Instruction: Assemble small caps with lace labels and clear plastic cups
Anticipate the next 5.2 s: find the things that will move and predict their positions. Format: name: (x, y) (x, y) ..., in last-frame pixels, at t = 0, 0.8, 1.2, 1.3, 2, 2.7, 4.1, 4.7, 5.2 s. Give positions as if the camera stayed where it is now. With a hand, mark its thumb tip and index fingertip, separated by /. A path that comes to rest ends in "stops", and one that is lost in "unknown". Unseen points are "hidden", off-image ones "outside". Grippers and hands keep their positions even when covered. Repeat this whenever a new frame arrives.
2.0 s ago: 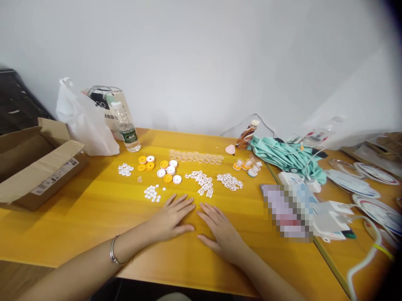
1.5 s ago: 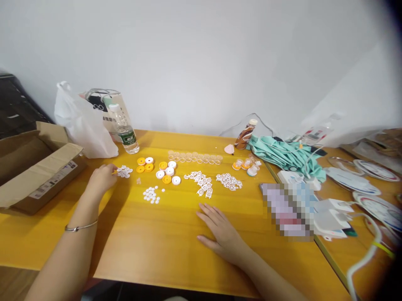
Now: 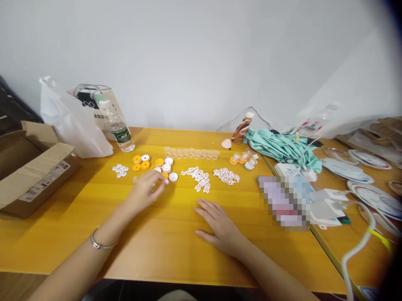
orange plastic cap: (136, 167) (136, 167) (136, 167) (136, 167) (136, 165) (190, 205) stops
left hand: (163, 183)/(165, 183) (190, 207)/(191, 207) (174, 192)/(177, 187) (159, 178)/(160, 175) (139, 166)/(136, 161) (190, 211)/(194, 200) (135, 175)/(136, 177) (135, 175)/(135, 178) (136, 178)/(136, 180)

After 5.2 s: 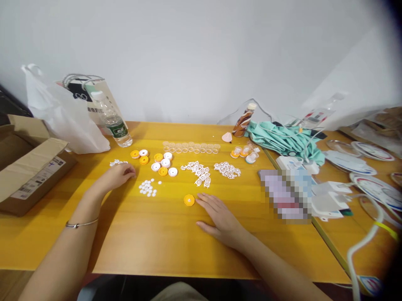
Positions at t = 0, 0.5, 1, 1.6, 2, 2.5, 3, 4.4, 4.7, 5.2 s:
tiny clear plastic pin: hidden (138, 163) (185, 194) stops
left hand: (134, 174)/(134, 176) (137, 166)/(140, 165) (182, 193)/(185, 194) (188, 197)/(192, 197) (184, 198)/(187, 196) (184, 199)/(188, 197) (183, 200)/(190, 198) (180, 199)/(186, 195) (178, 197)/(186, 193) (157, 170)/(155, 167)
right hand: (200, 222)/(195, 200) (201, 220)/(196, 200) (190, 205)/(188, 196) (190, 201)/(188, 195) (189, 203)/(188, 192) (192, 200)/(189, 197) (192, 201)/(188, 198) (191, 199)/(187, 197) (190, 199)/(188, 196) (189, 200)/(189, 190)

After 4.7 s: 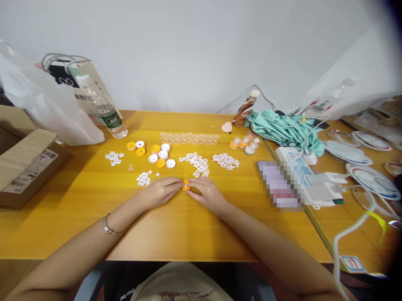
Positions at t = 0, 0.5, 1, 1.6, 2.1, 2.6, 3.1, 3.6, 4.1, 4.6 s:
white plastic cap: (153, 158) (153, 158) (167, 173) (172, 176) stops
left hand: (176, 189)/(184, 185) (155, 162)/(152, 159) (167, 178)/(169, 166) (160, 174)/(161, 170) (158, 174)/(158, 176) (177, 187)/(182, 187) (183, 189)/(185, 188) (182, 191)/(186, 186) (180, 193)/(183, 191) (175, 187)/(179, 182)

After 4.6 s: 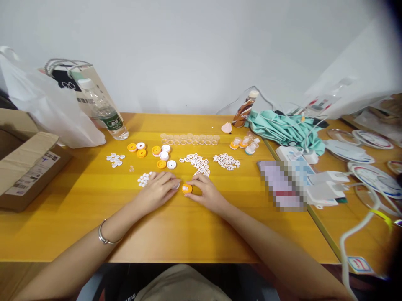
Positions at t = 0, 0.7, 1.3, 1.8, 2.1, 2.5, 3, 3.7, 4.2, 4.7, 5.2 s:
small white gear: hidden hidden hidden (188, 191) (193, 183) (191, 185) (190, 187) stops
left hand: (176, 188)/(180, 183) (151, 174)/(151, 174) (150, 169)/(152, 173) (184, 193)/(186, 192) (185, 191)/(186, 180) (186, 192)/(189, 183) (184, 193)/(190, 184) stops
right hand: (186, 195)/(185, 185) (187, 194)/(184, 183) (188, 192)/(186, 176) (190, 195)/(186, 192) (196, 186)/(190, 186) (194, 187)/(190, 188) (194, 190)/(191, 191) (195, 190)/(191, 190) stops

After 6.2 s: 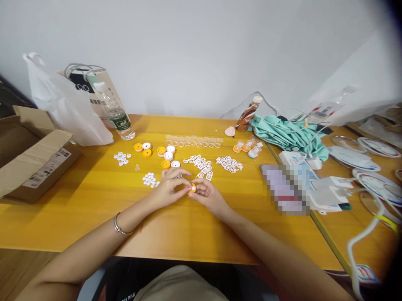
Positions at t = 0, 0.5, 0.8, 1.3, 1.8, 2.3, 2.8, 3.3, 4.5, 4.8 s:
white plastic cap: hidden (177, 177) (178, 176) (182, 177) (186, 180) (186, 182) (188, 184) (190, 188) (193, 192) (192, 192)
left hand: (190, 188)/(191, 188) (178, 178)/(178, 172) (178, 180)/(182, 175) (178, 179)/(185, 167) (181, 184)/(186, 173) (183, 187)/(189, 174) (185, 189)/(192, 177) (186, 194)/(195, 181) (187, 197)/(200, 185) (188, 198)/(199, 184)

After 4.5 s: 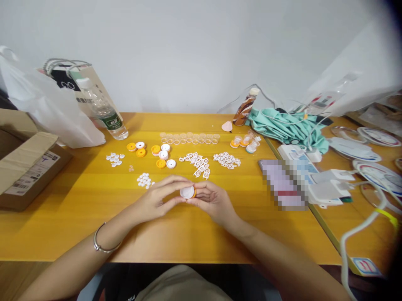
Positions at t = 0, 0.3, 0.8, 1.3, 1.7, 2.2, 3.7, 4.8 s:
white plastic cap: (187, 192) (187, 192) (187, 194) (185, 196) (185, 198) (184, 197) (178, 188) (180, 189)
left hand: (182, 198)/(194, 185) (182, 199)/(194, 184) (184, 202)/(193, 189) (182, 203)/(191, 190) (183, 205)/(191, 192) (181, 203)/(189, 190) (173, 195)/(180, 180) (176, 196)/(183, 181)
right hand: (188, 203)/(191, 191) (189, 202)/(190, 186) (189, 203)/(190, 190) (187, 205)/(187, 189) (188, 205)/(188, 192) (186, 205)/(184, 192) (190, 203)/(190, 187) (191, 210)/(196, 190)

